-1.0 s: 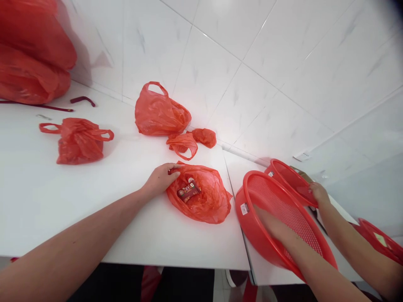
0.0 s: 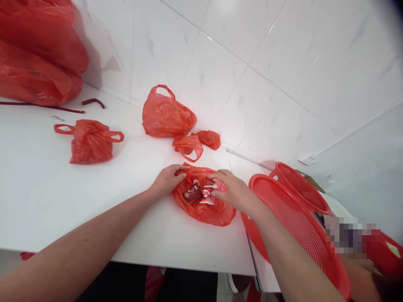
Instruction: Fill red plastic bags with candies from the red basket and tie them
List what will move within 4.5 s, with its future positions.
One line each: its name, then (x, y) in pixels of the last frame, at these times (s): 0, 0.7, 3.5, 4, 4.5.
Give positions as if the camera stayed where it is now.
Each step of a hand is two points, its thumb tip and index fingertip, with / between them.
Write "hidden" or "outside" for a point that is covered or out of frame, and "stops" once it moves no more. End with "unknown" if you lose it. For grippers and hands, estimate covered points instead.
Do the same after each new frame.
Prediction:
red plastic bag: (204, 198) (205, 198) (187, 171) (204, 177) (206, 189)
red plastic basket: (295, 235) (304, 236) (291, 219) stops
right hand: (215, 192)/(210, 180) (256, 237)/(250, 212) (240, 170)/(234, 167) (225, 176)/(219, 170) (239, 172)/(223, 174)

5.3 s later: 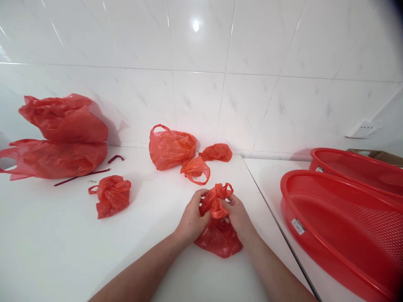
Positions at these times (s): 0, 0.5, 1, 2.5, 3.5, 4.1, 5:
red plastic bag: (218, 226) (214, 226) (215, 226) (219, 214) (130, 186) (126, 183) (126, 183)
red plastic bag: (195, 169) (195, 169) (195, 169) (195, 169) (195, 169) (201, 174) (225, 194)
left hand: (216, 213)/(214, 195) (205, 195)/(211, 199) (203, 195)/(206, 202) unknown
right hand: (217, 200)/(215, 196) (219, 201)/(213, 202) (217, 210)/(218, 202) (249, 190)/(244, 186) (243, 192)/(240, 190) (233, 194)/(233, 188) (252, 188)/(252, 189)

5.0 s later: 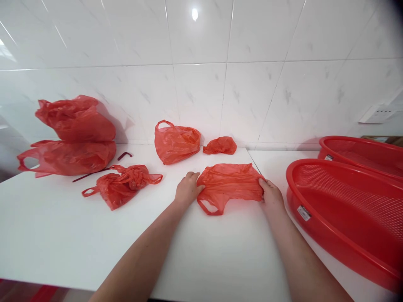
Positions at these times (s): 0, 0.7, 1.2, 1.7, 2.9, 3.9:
red plastic bag: (230, 185) (229, 173) (228, 182) (224, 178) (219, 206) (221, 201)
left hand: (203, 184)/(201, 174) (204, 181)/(206, 184) (202, 175)/(201, 178) (193, 171)/(196, 172) (207, 209)/(218, 193) (205, 189)/(210, 183)
right hand: (257, 179)/(257, 180) (242, 185)/(251, 168) (251, 180)/(252, 174) (256, 183)/(272, 166) (230, 204)/(231, 203) (236, 189)/(235, 183)

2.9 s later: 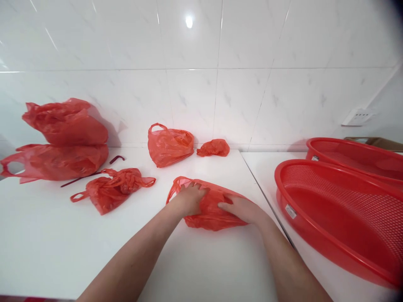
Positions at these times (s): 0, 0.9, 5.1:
left hand: (199, 210)/(210, 194) (196, 190)/(201, 184) unknown
right hand: (221, 204)/(222, 204) (227, 190)/(227, 184) unknown

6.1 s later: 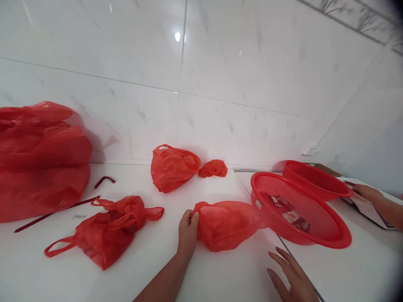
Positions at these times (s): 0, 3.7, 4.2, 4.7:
red plastic bag: (225, 225) (242, 229) stops
dark red wrapped candies: hidden (281, 207) (272, 211) (263, 215)
left hand: (197, 212)/(197, 221) (209, 212)/(206, 223) (208, 212)/(206, 222) (206, 213)/(206, 220)

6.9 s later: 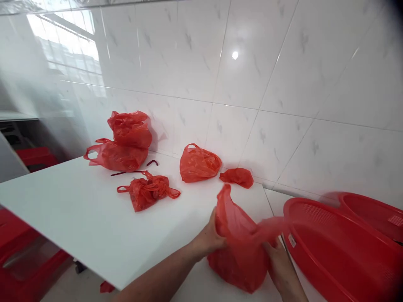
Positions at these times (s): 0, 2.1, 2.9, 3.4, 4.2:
red plastic bag: (241, 250) (220, 250) (225, 248) (225, 239) (100, 229)
left hand: (235, 243)/(228, 210) (218, 212)/(216, 217) (223, 225)/(224, 224) (207, 239)/(209, 246) (152, 231)/(153, 215)
right hand: (260, 235)/(258, 226) (228, 220)/(221, 214) (230, 222)/(227, 217) (247, 219)/(243, 215) (234, 199)/(236, 194)

